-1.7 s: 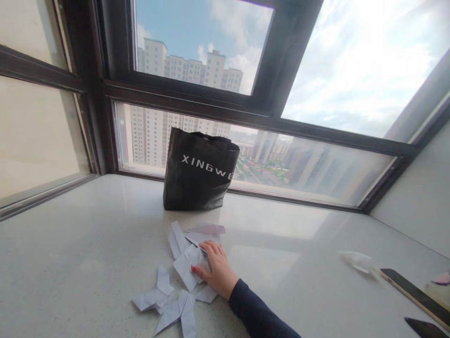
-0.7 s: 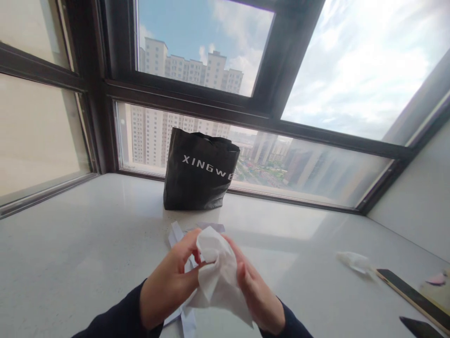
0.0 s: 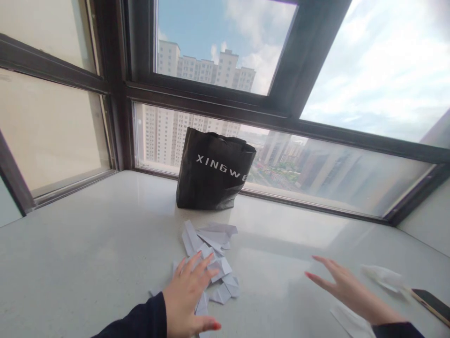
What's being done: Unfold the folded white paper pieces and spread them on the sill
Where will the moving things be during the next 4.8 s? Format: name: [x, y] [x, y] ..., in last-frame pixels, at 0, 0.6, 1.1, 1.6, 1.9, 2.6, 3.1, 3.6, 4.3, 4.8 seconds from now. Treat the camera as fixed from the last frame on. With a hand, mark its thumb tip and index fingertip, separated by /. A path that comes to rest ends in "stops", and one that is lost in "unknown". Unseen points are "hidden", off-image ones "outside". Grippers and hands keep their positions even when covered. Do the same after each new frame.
pile of folded white papers: [207, 265] [207, 260] [205, 263] [203, 262] [210, 258] [207, 278] [210, 282] stops
left hand: [221, 326]/[218, 273] [200, 294]/[215, 262] [182, 237]/[183, 226] [195, 246]/[190, 228] [193, 231]/[188, 217] [193, 259]/[193, 234] [187, 254]/[201, 256] [203, 282]/[202, 246] [192, 248]/[197, 241] [207, 280]/[206, 253]
right hand: [311, 279]/[311, 267] [220, 240]/[222, 229] [233, 238]/[236, 229] [208, 268]/[209, 245] [228, 242]/[222, 246] [230, 244]/[230, 238] [228, 249]/[227, 236] [219, 263]/[217, 240] [233, 244]/[231, 263] [228, 243]/[234, 262]

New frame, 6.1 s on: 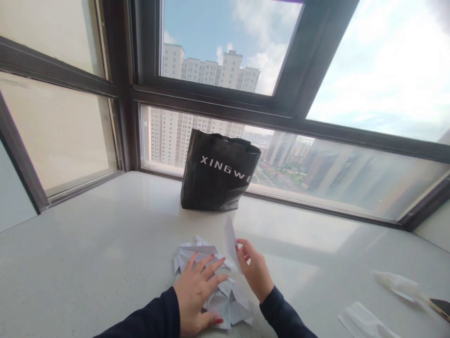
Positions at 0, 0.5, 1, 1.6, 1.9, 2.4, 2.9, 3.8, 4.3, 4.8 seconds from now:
pile of folded white papers: [212, 284] [207, 283] [205, 280] [207, 286] [183, 281] [162, 270] [153, 270] stops
left hand: [218, 326]/[230, 280] [192, 258]/[197, 239] [188, 229]/[185, 234] [207, 300]/[208, 247] [224, 327]/[226, 335] [220, 324]/[221, 282] [223, 319]/[218, 324] [219, 310]/[210, 314] stops
right hand: [237, 249]/[232, 248] [226, 277]/[225, 253] [234, 259]/[228, 251] [238, 303]/[229, 267] [213, 292]/[204, 260] [212, 257]/[202, 249] [198, 265]/[189, 253] [216, 278]/[209, 254] stops

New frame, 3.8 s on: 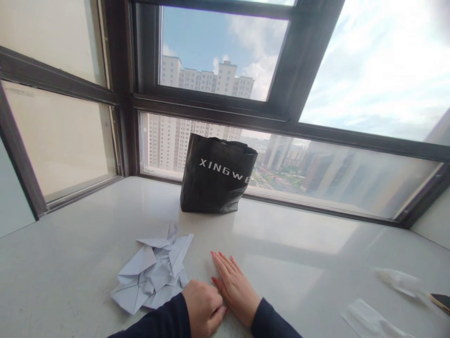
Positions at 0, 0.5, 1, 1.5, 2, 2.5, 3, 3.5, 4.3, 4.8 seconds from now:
right hand: [217, 281]/[210, 257] [215, 279]/[209, 260] [215, 279]/[210, 260] [218, 274]/[213, 262] [341, 296]/[331, 288] unknown

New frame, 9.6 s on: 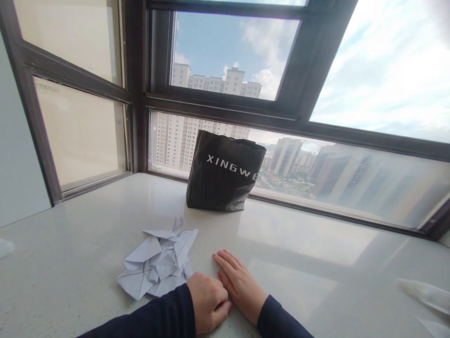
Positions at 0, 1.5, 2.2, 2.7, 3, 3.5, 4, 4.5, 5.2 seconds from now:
pile of folded white papers: [158, 262] [158, 262] [183, 271] [190, 279] [192, 284] [197, 287] [197, 289] stops
triangular folded white paper: hidden hidden hidden hidden hidden [218, 252] [225, 252] [257, 243] [226, 260]
small folded white paper: hidden hidden hidden hidden hidden hidden [200, 253] [214, 229] hidden
left hand: [227, 308]/[217, 312] [231, 302]/[217, 303] [193, 248]/[194, 233] [189, 243]/[198, 236] [196, 255]/[205, 244] [196, 247]/[206, 243] [198, 250]/[199, 248] [206, 237]/[203, 233] [216, 256]/[218, 258]
right hand: [221, 275]/[212, 259] [220, 276]/[212, 260] [220, 272]/[213, 259] [215, 278]/[216, 257] [220, 271]/[222, 245] [226, 257]/[227, 265] [239, 249]/[235, 254] [269, 248]/[262, 252] [237, 255]/[233, 256]

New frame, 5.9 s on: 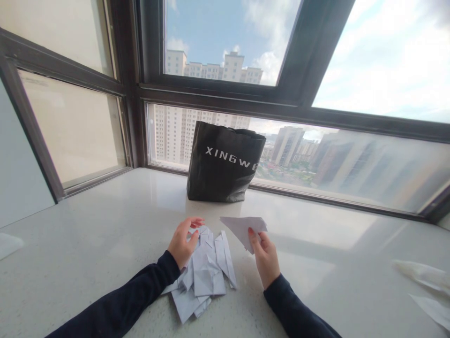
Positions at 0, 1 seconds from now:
triangular folded white paper: [245, 230] [234, 236]
left hand: [197, 234]/[202, 223] [186, 233]/[188, 216]
right hand: [251, 231]/[246, 236] [239, 235]/[233, 238]

